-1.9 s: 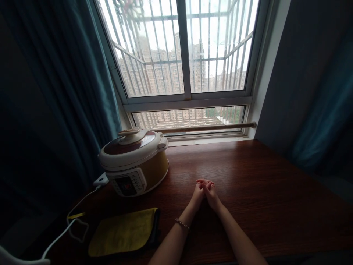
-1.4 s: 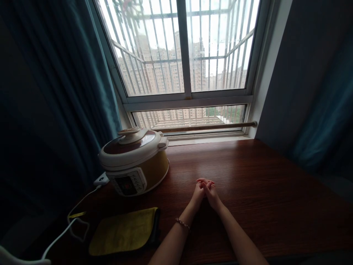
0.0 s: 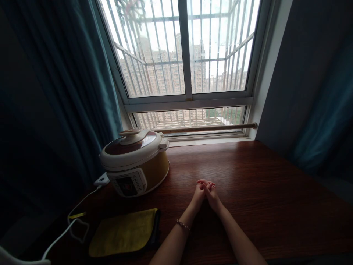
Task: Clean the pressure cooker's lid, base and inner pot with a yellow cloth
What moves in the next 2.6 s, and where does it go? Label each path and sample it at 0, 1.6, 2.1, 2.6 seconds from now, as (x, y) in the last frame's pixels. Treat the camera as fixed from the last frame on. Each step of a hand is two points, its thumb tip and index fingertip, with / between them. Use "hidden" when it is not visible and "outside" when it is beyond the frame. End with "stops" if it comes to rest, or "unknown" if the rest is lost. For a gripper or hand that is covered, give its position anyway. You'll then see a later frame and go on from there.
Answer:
yellow cloth: (125, 233) (125, 233) (134, 230) (197, 217)
left hand: (211, 184)/(213, 185) (174, 198)/(176, 195) (154, 236)/(158, 229) (191, 240)/(199, 228)
right hand: (203, 184)/(197, 182) (210, 180)/(204, 186) (197, 189)/(198, 199) (191, 221)/(186, 212)

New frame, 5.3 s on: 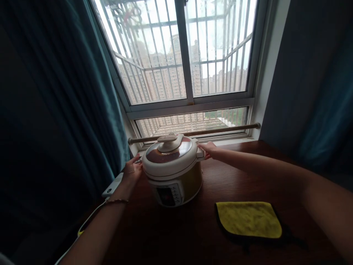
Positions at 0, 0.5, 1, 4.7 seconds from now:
pressure cooker base: (175, 185) (204, 172) (207, 170) (207, 172)
pressure cooker lid: (170, 152) (201, 143) (204, 142) (207, 142)
left hand: (143, 156)/(142, 153) (175, 145)/(175, 145) (183, 145)/(182, 145) (213, 129)/(209, 130)
right hand: (197, 145)/(200, 150) (226, 134)/(228, 137) (224, 134)/(226, 139) (229, 131)/(229, 132)

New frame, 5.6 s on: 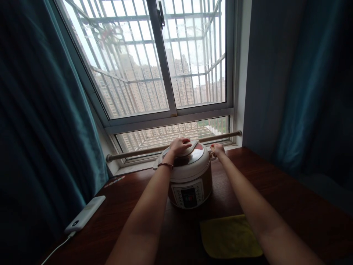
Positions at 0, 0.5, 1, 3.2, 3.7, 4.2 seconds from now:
pressure cooker lid: (185, 158) (184, 158) (180, 153) (119, 264) (120, 264) (117, 257)
left hand: (192, 145)/(190, 143) (190, 146)/(190, 142) (185, 141)/(184, 137) unknown

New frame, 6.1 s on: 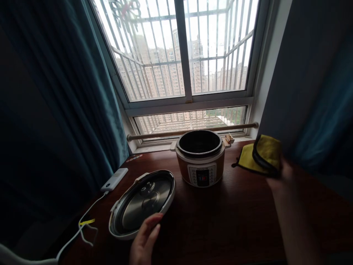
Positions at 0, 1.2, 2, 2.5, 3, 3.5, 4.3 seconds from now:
yellow cloth: (261, 156) (218, 134) (226, 108) (245, 146) (282, 223) (254, 235) (242, 226)
inner pot with black lining: (200, 143) (199, 140) (198, 121) (226, 155) (231, 211) (217, 229) (213, 224)
left hand: (159, 224)/(158, 217) (182, 140)/(177, 143) (172, 112)/(168, 116) (183, 141)/(179, 150) (190, 214)/(183, 224) (186, 239)/(177, 252) (182, 238)/(176, 240)
right hand: (275, 154)/(264, 149) (217, 134)/(220, 134) (221, 105)/(226, 105) unknown

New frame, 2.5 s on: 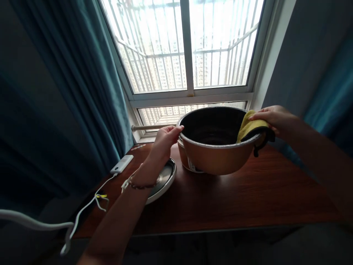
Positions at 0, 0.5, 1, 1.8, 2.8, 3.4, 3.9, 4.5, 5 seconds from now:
yellow cloth: (235, 135) (252, 183) (236, 198) (229, 196) (235, 215) (234, 200) (228, 187) (211, 175) (223, 181)
inner pot with black lining: (218, 139) (219, 183) (209, 199) (206, 197) (207, 195) (207, 196) stops
left hand: (184, 127)/(180, 134) (187, 182)/(181, 190) (183, 203)/(177, 213) (180, 204)/(176, 206) (204, 232)/(202, 229) stops

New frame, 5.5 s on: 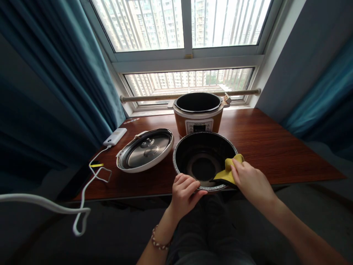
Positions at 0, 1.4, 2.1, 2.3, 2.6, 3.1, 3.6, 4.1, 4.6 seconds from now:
yellow cloth: (229, 171) (188, 182) (191, 147) (197, 145) (195, 146) (180, 169) (200, 192) (206, 198) (196, 197)
left hand: (205, 191)/(200, 189) (200, 189)/(200, 186) (186, 147)/(197, 149) (193, 145)/(203, 148) (192, 146)/(201, 147) (191, 168)/(187, 175) (225, 186)/(219, 193) (181, 172)/(176, 157) (179, 168)/(176, 160)
right hand: (233, 167)/(234, 165) (235, 162)/(232, 153) (235, 163)/(231, 155) (236, 163)/(232, 154) (237, 162)/(234, 152) (237, 162)/(234, 152) (237, 162)/(234, 153) (226, 165)/(223, 155) (190, 194)/(195, 194)

